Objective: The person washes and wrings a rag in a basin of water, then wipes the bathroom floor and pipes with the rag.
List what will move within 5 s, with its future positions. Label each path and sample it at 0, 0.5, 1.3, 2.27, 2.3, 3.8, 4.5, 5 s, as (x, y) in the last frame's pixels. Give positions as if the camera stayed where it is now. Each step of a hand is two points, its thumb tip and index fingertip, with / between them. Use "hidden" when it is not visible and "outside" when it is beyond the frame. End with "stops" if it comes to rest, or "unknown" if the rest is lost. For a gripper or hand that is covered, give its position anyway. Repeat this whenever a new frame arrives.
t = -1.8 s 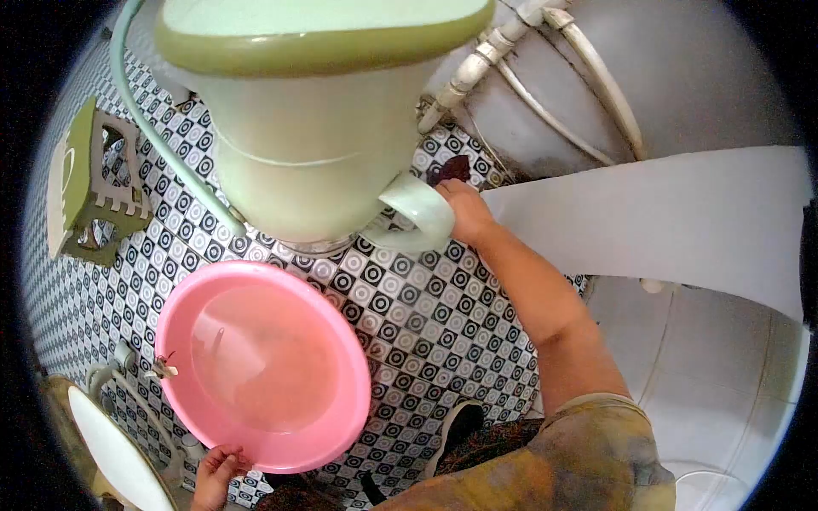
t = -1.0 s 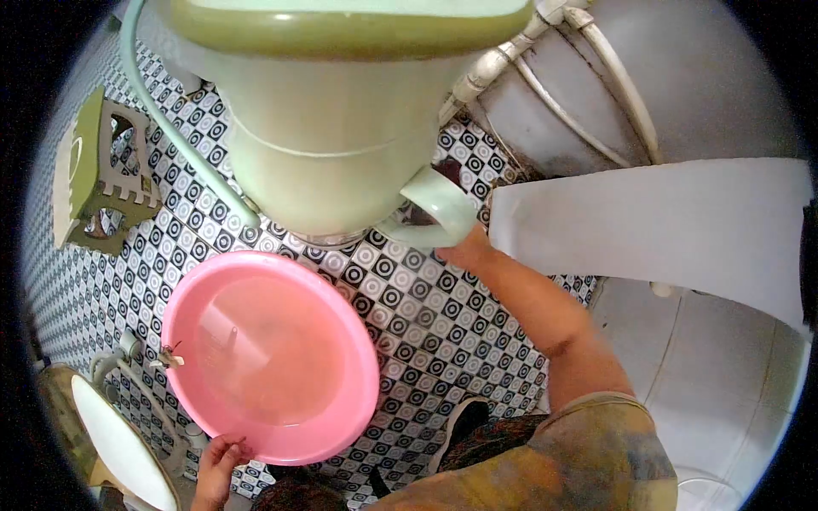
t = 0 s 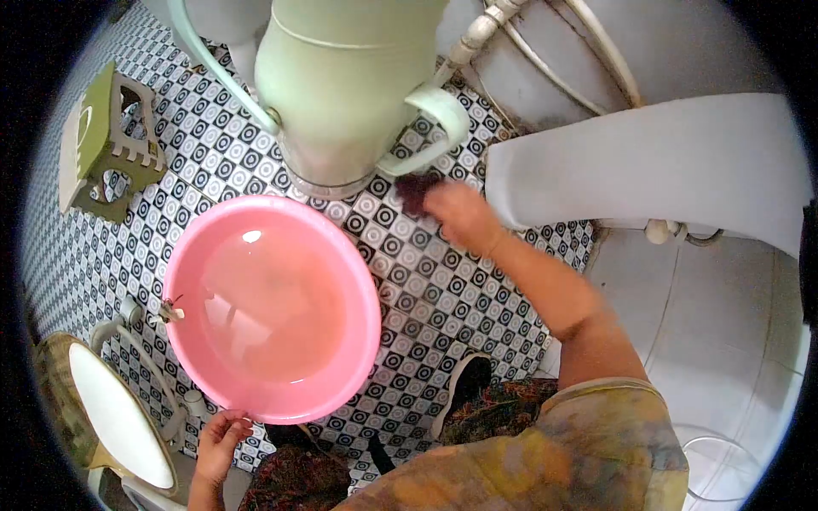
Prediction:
dark maroon rag: (417, 192) (467, 163) (471, 202) (481, 234) (481, 234) (466, 281) (455, 279) (450, 283)
left hand: (239, 425)/(243, 416) (245, 428)/(247, 418) (257, 431)/(260, 419) (418, 373)/(418, 363) (420, 373)/(421, 363) (440, 302)/(437, 301) (166, 339)/(163, 336) (155, 324)/(152, 323)
right hand: (444, 218)/(431, 207) (472, 186)/(470, 165) (501, 221)/(488, 193) (505, 231)/(491, 212) (504, 230)/(491, 213) (490, 284)/(473, 266) (480, 295)/(469, 273) (475, 306)/(467, 281)

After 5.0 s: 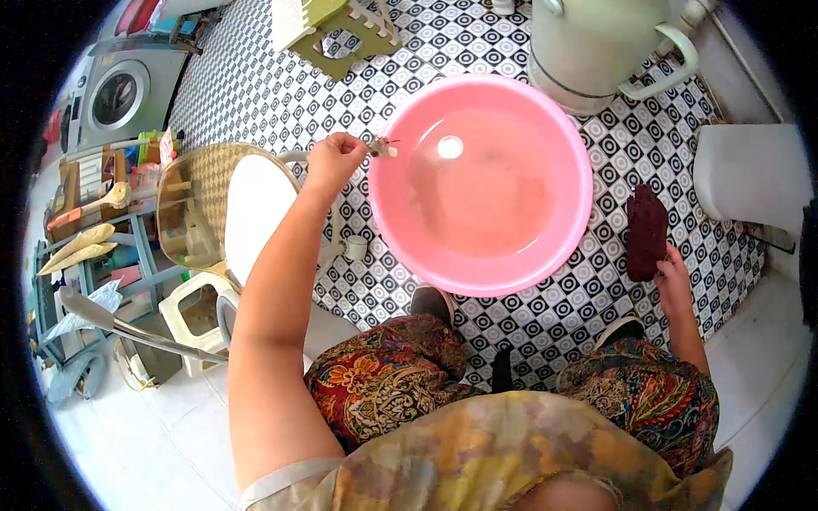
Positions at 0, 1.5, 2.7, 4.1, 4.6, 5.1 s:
dark maroon rag: (645, 233) (645, 232) (755, 264) (734, 234) (725, 289) (717, 243)
left hand: (363, 150)/(359, 151) (352, 156)/(358, 155) (336, 188)/(330, 193) (336, 210)/(332, 211) (342, 210)/(339, 211) (356, 212)/(351, 214)
right hand: (660, 264)/(660, 239) (660, 263)/(657, 239) (759, 273)/(765, 255) (732, 253)/(740, 223) (724, 294)/(735, 285) (714, 249)/(732, 226)

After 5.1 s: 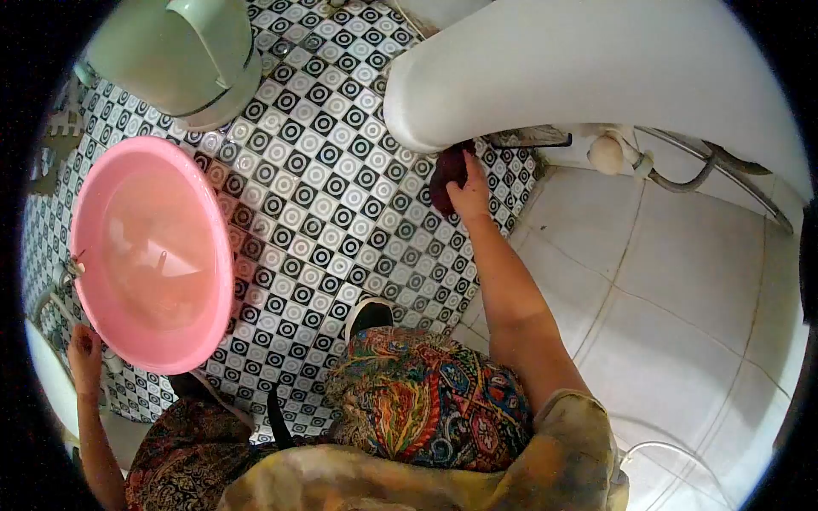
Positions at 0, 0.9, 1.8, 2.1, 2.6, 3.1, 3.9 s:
dark maroon rag: (447, 176) (415, 180) (334, 143) (335, 150) (446, 211) (424, 209) (452, 281)
right hand: (445, 184)/(464, 151) (408, 189)/(420, 166) (343, 161)/(341, 132) (365, 167)/(352, 137) (448, 213)/(460, 195) (438, 224)/(439, 193) (454, 294)/(463, 287)

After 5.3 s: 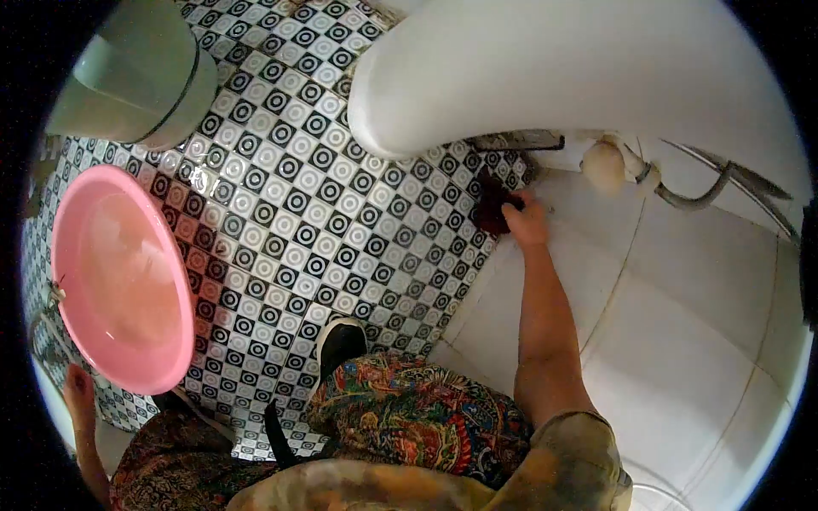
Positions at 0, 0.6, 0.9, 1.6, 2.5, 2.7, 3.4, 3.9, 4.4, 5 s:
dark maroon rag: (493, 206) (480, 227) (480, 227) hidden (500, 161) (495, 159) (513, 171) (501, 224) (502, 189) (440, 326)
thin white cord: hidden (542, 203) (537, 213) (528, 222) (520, 218) (521, 227) (515, 234) (518, 244) (518, 244) (508, 256)
left hand: (78, 370)/(77, 374) (85, 358)/(80, 357) (219, 346)/(225, 321) (503, 254)/(514, 218) (491, 257)/(509, 216) (492, 263)/(508, 225) (488, 276)/(504, 234) (487, 280)/(502, 237) (491, 282)/(506, 239) (477, 295)/(493, 252)
right hand: (508, 210)/(519, 194) (537, 205)/(545, 196) (513, 216)/(520, 205) (504, 226)/(496, 213) (502, 164)/(509, 146) (504, 158)/(504, 149) (519, 190)/(524, 177) (520, 211)/(528, 201) (508, 184)/(534, 158) (467, 273)/(479, 251)

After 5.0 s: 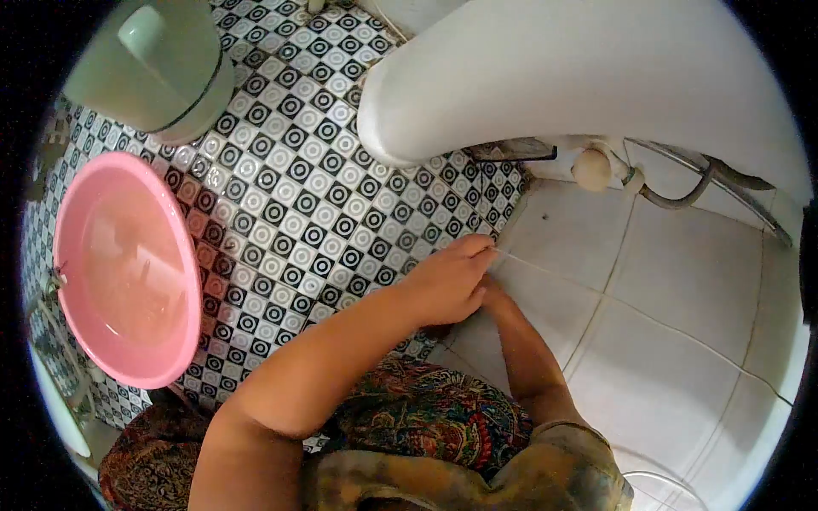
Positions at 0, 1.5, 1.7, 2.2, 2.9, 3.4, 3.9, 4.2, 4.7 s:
dark maroon rag: (438, 330) (480, 200) (488, 200) (494, 228) (403, 228) (404, 257) (340, 216) (415, 238) (265, 182)
thin white cord: (506, 254) (496, 249) (496, 251) (504, 224) hidden hidden hidden hidden hidden
left hand: (478, 291)/(492, 251) (465, 289)/(487, 244) (462, 292)/(484, 244) (466, 260)/(489, 223) (454, 286)/(469, 256) (116, 402)/(119, 381) (99, 386)/(101, 370) stops
right hand: (465, 278)/(475, 258) (483, 188)/(489, 163) (476, 230)/(485, 203) (500, 244)/(505, 219) (404, 281)/(404, 262) (377, 274)/(413, 244) (342, 244)/(359, 206) (410, 245)/(443, 221) (260, 220)/(263, 172)

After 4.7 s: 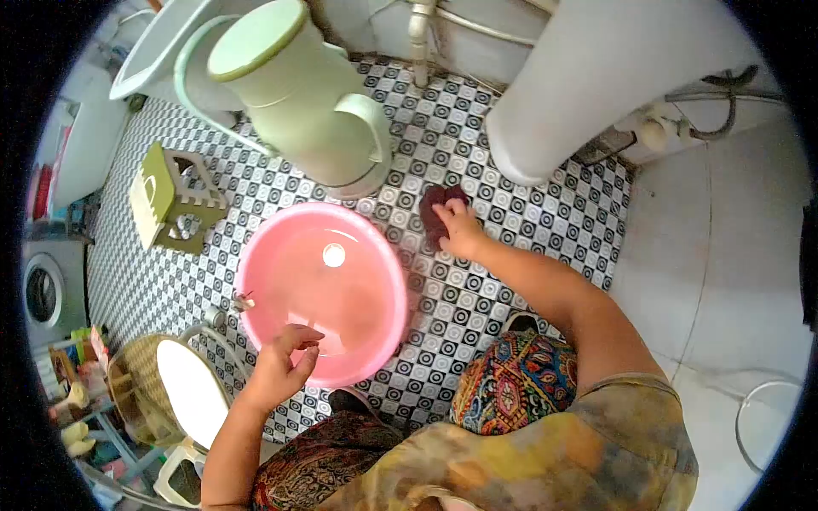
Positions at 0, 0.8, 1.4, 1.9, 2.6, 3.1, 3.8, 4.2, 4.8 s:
dark maroon rag: (440, 213) (417, 234) stops
pale green thermos flask: (307, 105) (306, 101) (302, 99) (316, 90) (523, 181) (623, 214) (616, 225) (607, 231) (601, 226)
left hand: (312, 353)/(317, 339) (199, 160)/(187, 140) (184, 68)/(194, 78) (236, 10)/(239, 35) (645, 233)/(622, 173) (670, 292)/(669, 273) (647, 283)/(642, 260) (481, 216)/(496, 223) (494, 241)/(486, 233)
right hand: (442, 242)/(436, 206) (340, 122)/(347, 125) (343, 112)/(353, 130) (352, 91)/(350, 97) (615, 185)/(605, 222) (658, 234)/(648, 253) (666, 238)/(653, 232) (668, 241)/(658, 235) (664, 245)/(660, 235)

